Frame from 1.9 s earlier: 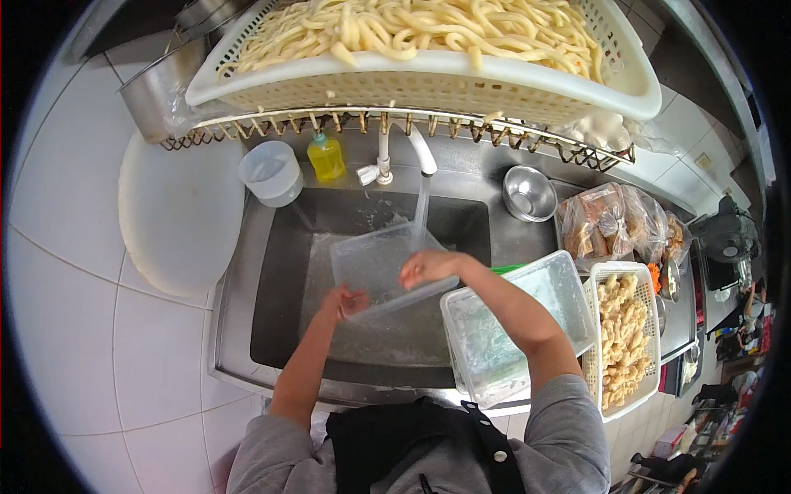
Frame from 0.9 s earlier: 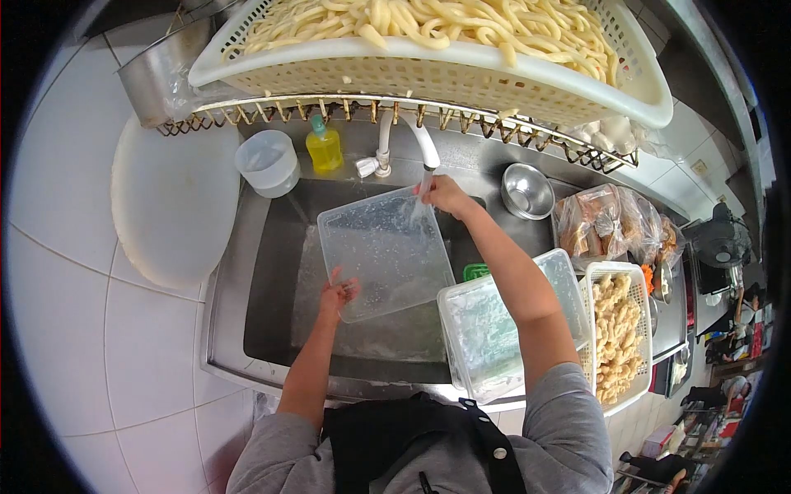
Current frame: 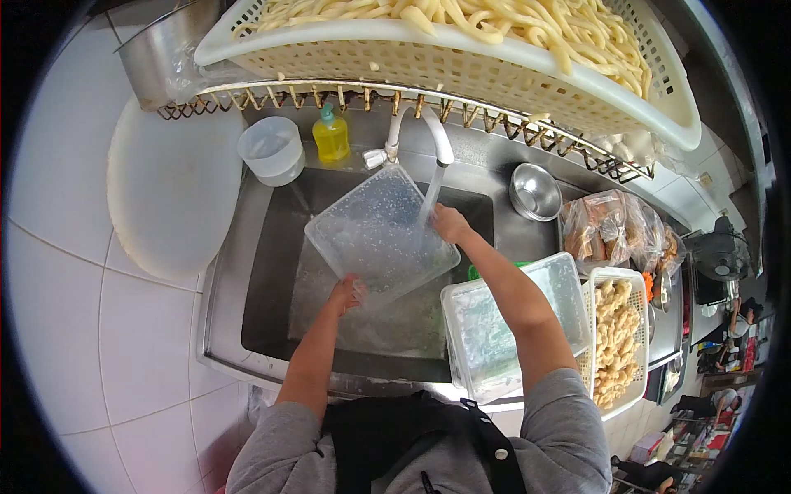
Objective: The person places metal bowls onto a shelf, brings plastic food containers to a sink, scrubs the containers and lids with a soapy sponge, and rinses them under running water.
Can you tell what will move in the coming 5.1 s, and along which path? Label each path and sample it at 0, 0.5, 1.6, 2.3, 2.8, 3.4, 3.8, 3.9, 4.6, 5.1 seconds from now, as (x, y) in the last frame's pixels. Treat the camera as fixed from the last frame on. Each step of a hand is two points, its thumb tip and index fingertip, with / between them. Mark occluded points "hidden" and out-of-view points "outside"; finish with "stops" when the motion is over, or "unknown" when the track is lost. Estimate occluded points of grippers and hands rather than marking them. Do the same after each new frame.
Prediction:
clear plastic container: (383, 237) (372, 243) (419, 220) (356, 242) (365, 260) (370, 246) (369, 249) (371, 253) (365, 233) (388, 238)
white faucet spout: (438, 135) (438, 135) (438, 135) (409, 135) (371, 133) (424, 137) stops
left hand: (353, 270)/(356, 273) (325, 253)/(321, 251) (408, 192)/(395, 178) (305, 259)/(314, 265) (316, 283)/(330, 292) (319, 272)/(332, 281) (318, 272)/(329, 283) (317, 273)/(329, 285) (329, 266)/(336, 270) (349, 230)/(353, 226)
right hand: (433, 220)/(436, 207) (417, 177)/(407, 176) (430, 169)/(426, 168) (400, 162)/(402, 165) (374, 163)/(370, 160) (419, 160)/(414, 159) (411, 168)/(403, 170) (409, 199)/(419, 199) (419, 227)/(424, 211) (409, 188)/(398, 186)

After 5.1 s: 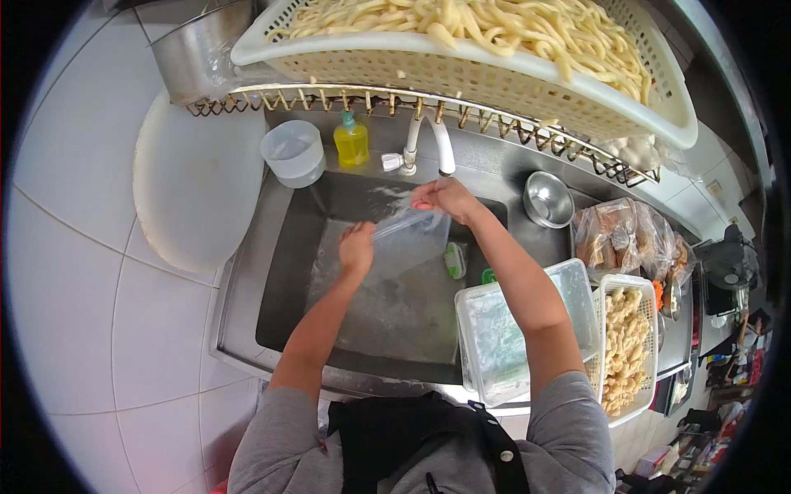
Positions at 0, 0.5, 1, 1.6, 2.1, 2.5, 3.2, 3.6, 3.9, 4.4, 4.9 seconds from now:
clear plastic container: (405, 241) (448, 224) (410, 226) (377, 242) (370, 251) (353, 277) (220, 300) (213, 324) (219, 357) outside outside
deep clear plastic container: (529, 329) (529, 329) (529, 329) (529, 329) (529, 329) (532, 324) (390, 315) (406, 231) (429, 231) (426, 240) (419, 233)
left hand: (367, 232)/(371, 228) (431, 185)/(430, 178) (366, 220)/(362, 213) (331, 262)/(339, 268) (324, 266)/(326, 267) (296, 301)/(295, 295) (206, 362)/(210, 356) (201, 387)/(207, 381) (209, 411)/(215, 406) outside outside
right hand: (427, 193)/(416, 190) (452, 189)/(446, 173) (454, 195)/(450, 185) (441, 186)/(433, 188) (476, 260)/(483, 242) (471, 365)/(482, 346) (429, 338)/(428, 304) (417, 209)/(421, 205) (430, 202)/(444, 207) (430, 213)/(444, 215) (421, 209)/(423, 200)

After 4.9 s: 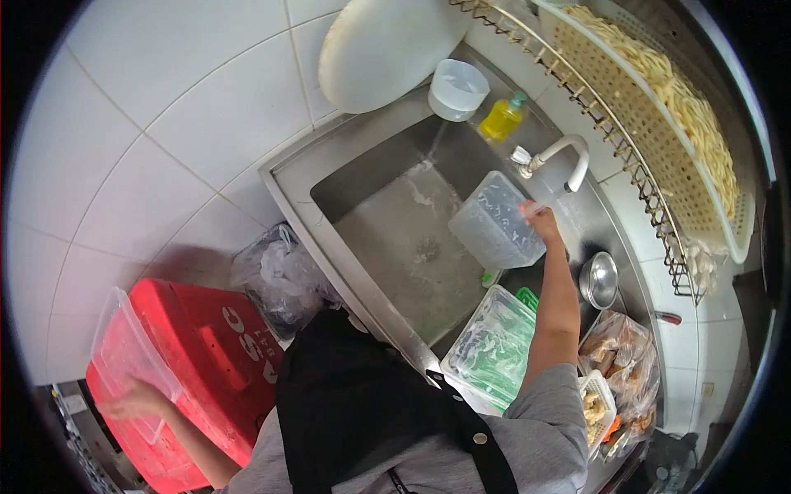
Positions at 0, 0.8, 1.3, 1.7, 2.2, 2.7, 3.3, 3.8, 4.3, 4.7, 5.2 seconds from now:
deep clear plastic container: (498, 222) (513, 231) (500, 224) (486, 203) (481, 222) (498, 226) (475, 230) (484, 223) (521, 216) (484, 186) (485, 164)
left hand: (116, 372)/(101, 400) (533, 213)/(519, 201) (470, 169)/(469, 182) (431, 179)/(446, 188) (479, 183)/(459, 182) (498, 215)/(501, 176) (458, 202)/(440, 177) (451, 178)/(451, 189) (460, 202)/(455, 201) (444, 155)/(434, 157) (439, 179)/(439, 179)
right hand: (521, 203)/(525, 200) (545, 201)/(546, 196) (553, 188)/(544, 187) (553, 192)/(547, 189) (544, 178)/(538, 176) (488, 240)/(491, 234) (529, 210)/(525, 205) (536, 250)/(538, 250) (576, 253)/(587, 249) (523, 236)/(535, 233) (542, 196)/(537, 189)

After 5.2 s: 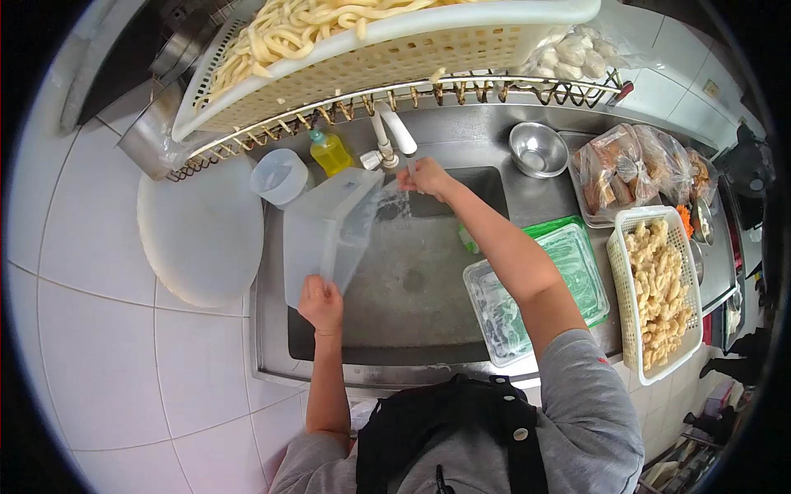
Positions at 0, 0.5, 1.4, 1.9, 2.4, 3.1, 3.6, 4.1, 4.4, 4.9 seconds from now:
deep clear plastic container: (331, 235) (371, 244) (399, 204) (349, 261) (245, 341) outside outside outside outside hidden
clear plastic lid: (535, 294) (535, 294) (535, 294) (537, 295) (486, 267) (395, 265) (410, 241) (415, 247) (405, 257) (390, 249)
left hand: (324, 280)/(321, 284) (317, 274)/(312, 271) (352, 249)/(348, 242) (311, 283)/(311, 282) (241, 351)/(238, 364) outside outside outside (359, 296)/(351, 274) (436, 216)/(428, 191)
right hand: (408, 175)/(400, 175) (444, 197)/(448, 196) (484, 196)/(486, 183) (480, 269)/(482, 262) (451, 197)/(451, 184) (401, 218)/(400, 214) (449, 202)/(444, 208) (463, 230)/(463, 232) (464, 233)/(460, 235) (461, 225)/(452, 227)

